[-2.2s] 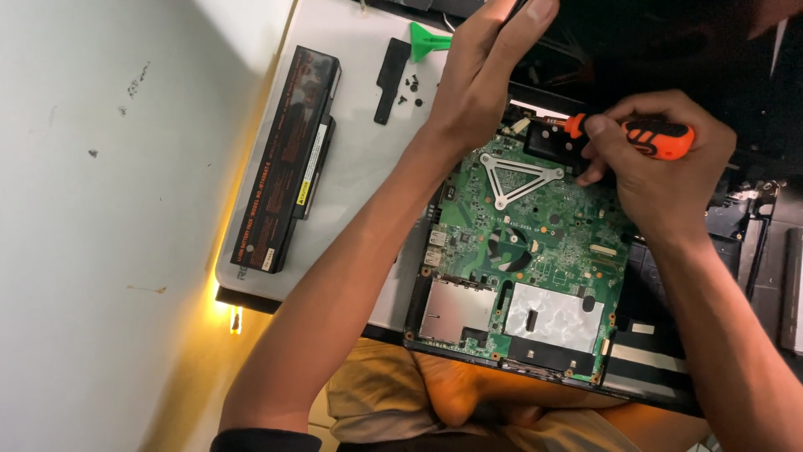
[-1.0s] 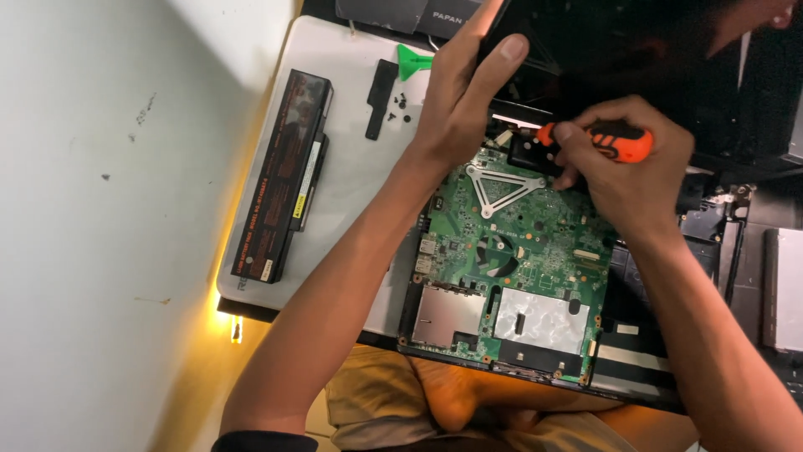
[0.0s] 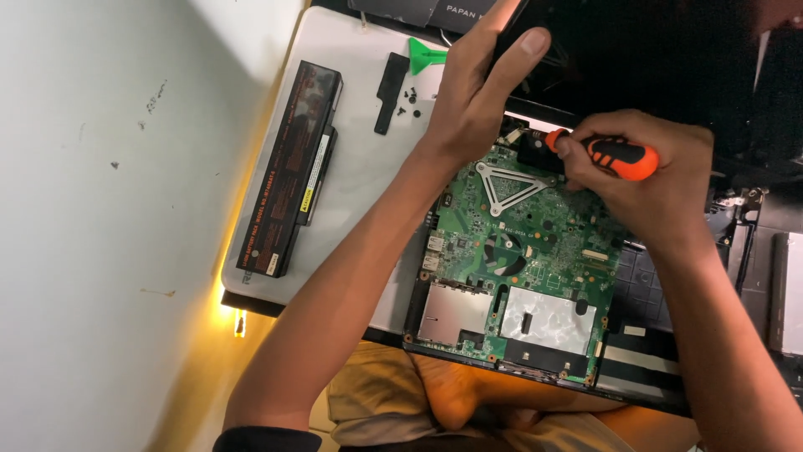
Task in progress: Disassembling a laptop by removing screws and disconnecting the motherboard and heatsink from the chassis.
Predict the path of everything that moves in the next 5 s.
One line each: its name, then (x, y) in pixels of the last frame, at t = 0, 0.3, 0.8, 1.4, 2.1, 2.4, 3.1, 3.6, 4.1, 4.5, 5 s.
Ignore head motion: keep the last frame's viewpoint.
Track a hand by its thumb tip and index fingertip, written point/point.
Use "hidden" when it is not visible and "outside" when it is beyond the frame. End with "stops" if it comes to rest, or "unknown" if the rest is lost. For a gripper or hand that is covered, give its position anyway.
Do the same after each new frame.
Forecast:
black laptop screen: (659, 70) (662, 72) (654, 72) (658, 76) (661, 78) (662, 78) (676, 73) (666, 69) (667, 65) stops
left hand: (534, 46)/outside (532, 47)/outside (539, 58)/outside (501, 151)/(496, 20) (507, 129)/(501, 17) (506, 132)/(501, 21) (507, 126)/(496, 8) (508, 114)/(511, 16) (506, 107)/(500, 6) (503, 99)/outside (509, 107)/(519, 3)
right hand: (564, 150)/(577, 138) (557, 156)/(564, 140) (582, 153)/(595, 131) (577, 154)/(588, 144) (572, 149)/(586, 142) (572, 152)/(587, 144) (570, 152)/(581, 143) (570, 152)/(579, 143) (560, 150)/(564, 141) (554, 149)/(562, 139) (557, 143)/(563, 136)

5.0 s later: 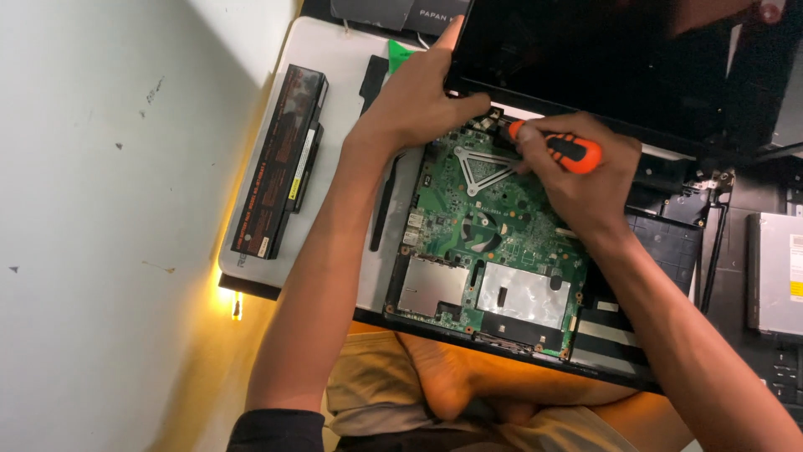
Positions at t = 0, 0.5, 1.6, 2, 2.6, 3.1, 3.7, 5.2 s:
orange and black screwdriver: (556, 144) (548, 144) (501, 178) (544, 159) (564, 143) (567, 129) (576, 129) (579, 121)
black laptop screen: (620, 60) (615, 53) (621, 42) (618, 44) (613, 42) (620, 47) (621, 47) (625, 53)
right hand: (523, 135)/(528, 129) (517, 135)/(524, 121) (494, 161)/(490, 168) (524, 146)/(525, 130) (535, 138)/(539, 121) (539, 127)/(541, 113) (544, 125)/(549, 113) (552, 115)/(554, 105)

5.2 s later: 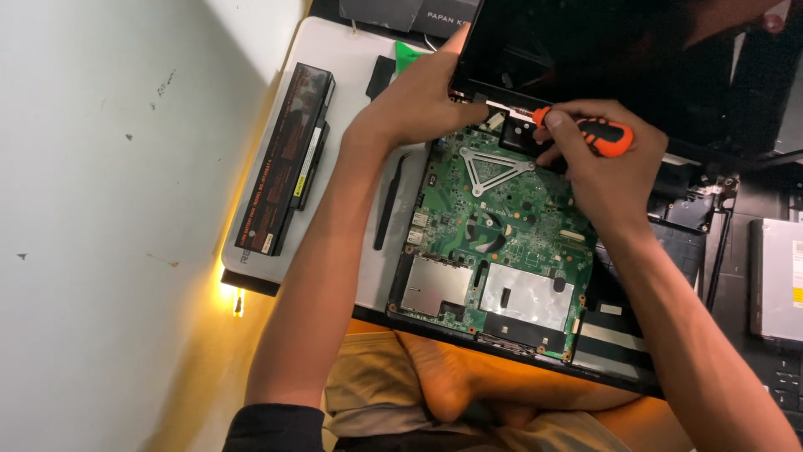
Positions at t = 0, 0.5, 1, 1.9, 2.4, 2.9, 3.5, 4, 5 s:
orange and black screwdriver: (581, 128) (548, 168) (540, 180) (536, 182) (536, 183) (528, 186) (525, 179) (510, 193) (512, 196)
black laptop screen: (627, 63) (592, 74) (575, 75) (583, 75) (580, 76) (584, 76) (594, 78) (585, 74) (589, 73)
left hand: (474, 115)/(493, 23) (467, 121)/(494, 41) (468, 125)/(493, 47) (471, 128)/(492, 44) (470, 131)/(491, 49) (471, 132)/(491, 54) (471, 130)/(491, 64) (469, 129)/(492, 53) (471, 121)/(495, 53)
right hand: (555, 121)/(557, 111) (522, 166)/(524, 145) (514, 180)/(509, 154) (509, 179)/(508, 154) (509, 178)/(507, 156) (503, 178)/(498, 157) (504, 172)/(501, 149) (496, 185)/(485, 166) (496, 184)/(489, 169)

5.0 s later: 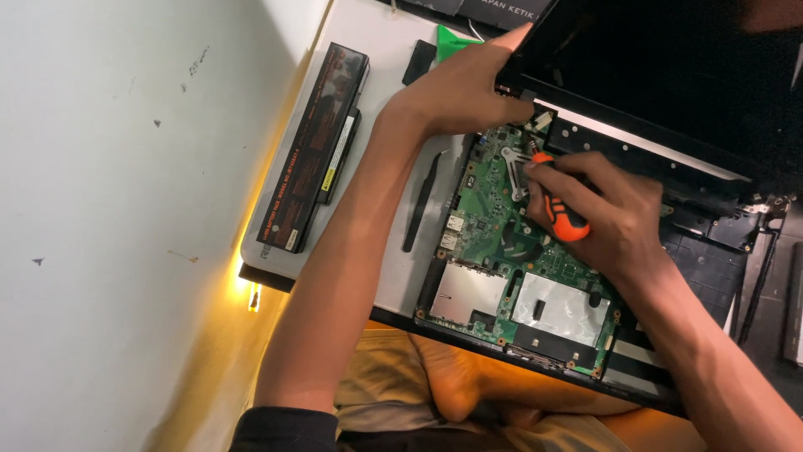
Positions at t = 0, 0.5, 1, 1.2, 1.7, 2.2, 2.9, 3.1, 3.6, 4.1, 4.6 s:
orange and black screwdriver: (555, 198) (559, 200) (597, 197) (594, 193) (592, 192) (591, 187) (592, 180) (591, 179) (589, 181) (590, 183) (577, 176)
left hand: (518, 112)/(554, 37) (523, 124)/(554, 31) (536, 111)/(561, 49) (525, 125)/(558, 53) (533, 116)/(549, 64) (531, 113)/(555, 53) (533, 116)/(564, 25) (533, 117)/(564, 35) (532, 115)/(563, 34) (535, 112)/(567, 31) (512, 104)/(541, 62)
right hand: (537, 183)/(533, 167) (543, 179)/(539, 165) (573, 171)/(574, 161) (570, 171)/(572, 159) (568, 169)/(572, 158) (563, 174)/(576, 148) (564, 171)/(575, 149) (563, 172)/(575, 149) (561, 172)/(573, 149) (563, 170)/(574, 151) (551, 166)/(562, 143)

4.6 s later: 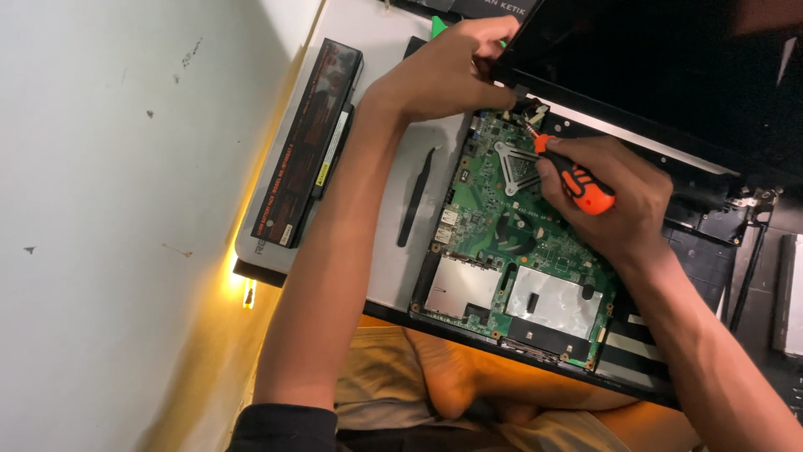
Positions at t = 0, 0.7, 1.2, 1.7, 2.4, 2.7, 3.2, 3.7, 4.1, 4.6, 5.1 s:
orange and black screwdriver: (572, 175) (564, 174) (556, 182) (555, 178) (534, 175) (494, 159) (430, 111) (433, 116) (436, 119) stops
black laptop screen: (657, 65) (653, 64) (657, 63) (654, 60) (669, 55) (720, 111) stops
left hand: (508, 104)/(535, 63) (515, 110)/(533, 64) (518, 108)/(532, 60) (516, 106)/(533, 54) (504, 56)/(528, 15) (539, 250)/(544, 122) (469, 124)/(464, 104) (473, 132)/(464, 113) (476, 138)/(467, 116) (481, 137)/(472, 118) (483, 134)/(472, 116)
right hand: (547, 165)/(557, 142) (540, 166)/(547, 140) (539, 161)/(545, 154) (538, 159)/(544, 148) (520, 165)/(533, 142) (509, 150)/(513, 119) (551, 119)/(544, 107) (551, 119)/(542, 113) (550, 121)/(542, 114) stops

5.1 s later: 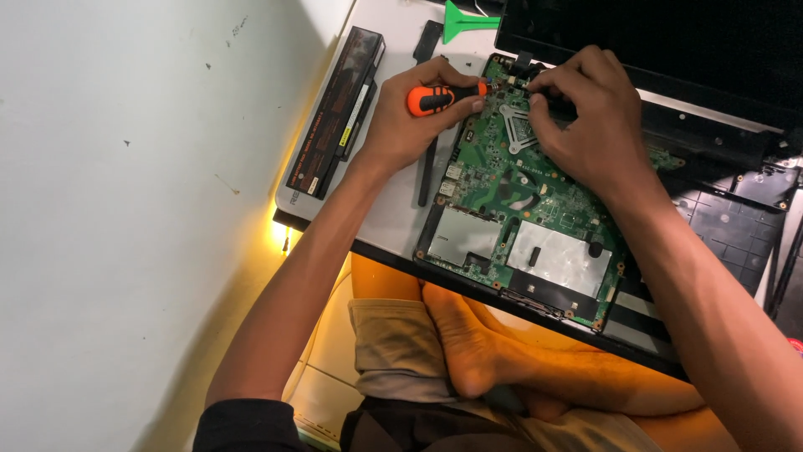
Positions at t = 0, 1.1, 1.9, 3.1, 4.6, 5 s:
orange and black screwdriver: (443, 97) (443, 88) (446, 64) (451, 50) (460, 50) (449, 37)
left hand: (480, 109)/(470, 94) (480, 99)/(471, 83) (485, 75)/(468, 64) (488, 60)/(476, 53) (500, 63)/(492, 55) (483, 39)/(482, 42)

